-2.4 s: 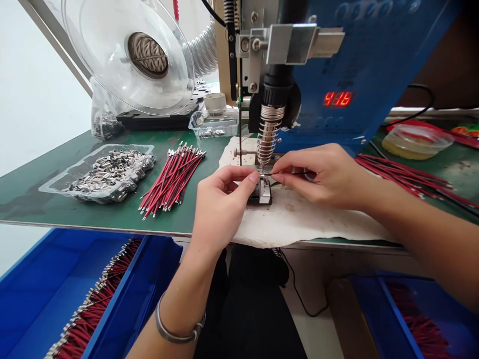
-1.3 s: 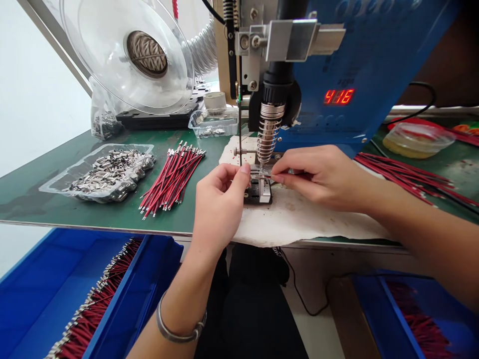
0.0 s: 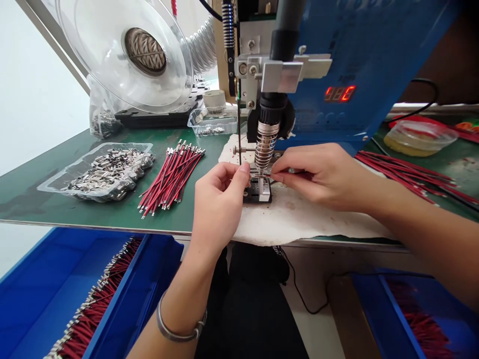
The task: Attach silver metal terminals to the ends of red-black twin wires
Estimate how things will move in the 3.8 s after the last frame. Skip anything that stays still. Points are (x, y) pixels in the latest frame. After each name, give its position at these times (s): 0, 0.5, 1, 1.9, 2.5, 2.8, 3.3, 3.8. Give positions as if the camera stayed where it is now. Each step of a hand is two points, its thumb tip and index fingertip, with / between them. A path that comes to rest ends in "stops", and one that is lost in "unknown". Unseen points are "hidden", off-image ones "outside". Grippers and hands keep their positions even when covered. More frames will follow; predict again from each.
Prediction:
red-black twin wire: (288, 175) (288, 175) (291, 174) (277, 203) (278, 203) (264, 204) hidden hidden
silver metal terminal: (256, 175) (256, 174) (255, 173) (256, 212) (257, 215) (236, 188) hidden hidden
left hand: (253, 162)/(249, 186) (253, 162)/(249, 187) (249, 162)/(248, 185) (288, 216)/(290, 245) (291, 214)/(293, 238) (276, 218)/(284, 240) (182, 160)/(166, 177) (193, 177)/(153, 185)
right hand: (278, 175)/(275, 186) (278, 176)/(275, 186) (277, 177)/(273, 181) (288, 190)/(279, 207) (282, 199)/(282, 212) (277, 210)/(281, 210) (280, 196)/(288, 205) (281, 201)/(289, 211)

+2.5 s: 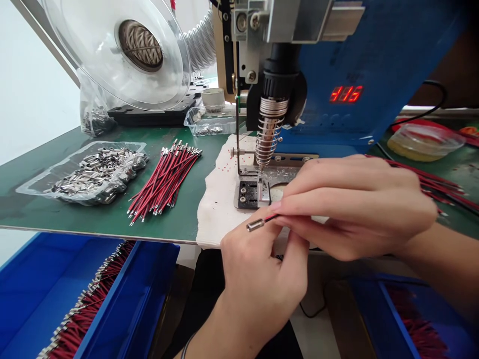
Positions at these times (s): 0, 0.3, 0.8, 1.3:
red-black twin wire: (278, 213) (263, 215) hidden hidden
silver metal terminal: (255, 225) (233, 196) hidden hidden
left hand: (292, 225)/(295, 252) (276, 230)/(285, 256) (175, 162)/(158, 181) (188, 179)/(144, 188)
right hand: (283, 210)/(283, 225) (279, 224)/(283, 222) (282, 208)/(290, 216) (282, 213)/(291, 222)

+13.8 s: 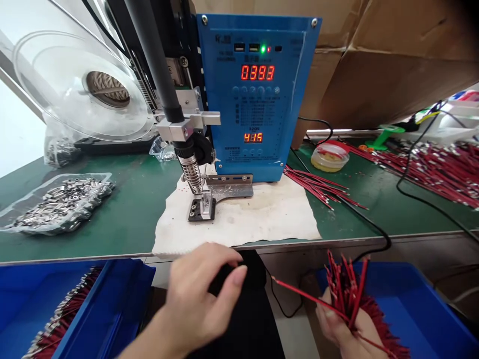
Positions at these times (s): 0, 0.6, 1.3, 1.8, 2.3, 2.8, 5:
bundle of bare-ended red-black wires: (350, 304) (277, 169) (270, 173) (279, 171) (280, 181) (280, 184) (284, 182)
left hand: (241, 268)/(244, 268) (235, 133)/(253, 114) (256, 138)/(275, 115) (278, 162)/(268, 122) (301, 138)/(308, 145) (309, 212)/(283, 185) (278, 186)/(282, 185)
right hand: (323, 310)/(317, 309) (267, 197)/(269, 203) (250, 188)/(245, 184) (255, 187)/(255, 193) (253, 194)/(257, 199) (259, 188)/(258, 193) (262, 187)/(254, 188)

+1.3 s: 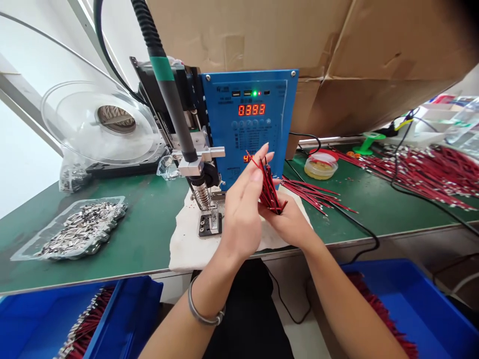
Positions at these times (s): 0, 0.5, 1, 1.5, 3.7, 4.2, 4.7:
bundle of bare-ended red-black wires: (269, 191) (277, 189) (278, 198) (278, 197) (282, 196) (281, 194) (278, 196)
left hand: (257, 169)/(270, 148) (275, 186)/(265, 153) (291, 167)/(298, 172) (305, 221)/(281, 198) (277, 201)/(280, 200) (277, 203)/(280, 202) (272, 197)/(275, 201)
right hand: (253, 204)/(248, 199) (257, 202)/(257, 207) (256, 209)/(260, 212) (261, 202)/(260, 206) (263, 201)/(256, 201) stops

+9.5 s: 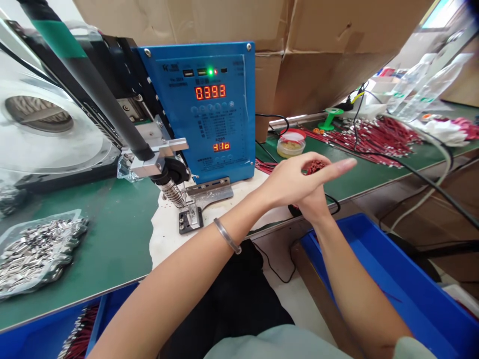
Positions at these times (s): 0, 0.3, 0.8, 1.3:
bundle of bare-ended red-black wires: (313, 173) (315, 188) (326, 196) (328, 201)
left hand: (356, 159)/(337, 176) (271, 170)/(282, 177) (273, 202)/(279, 197) (271, 201)/(274, 199)
right hand: (281, 181)/(286, 178) (280, 189)/(280, 191) (282, 194)/(273, 189) (293, 212)/(268, 201)

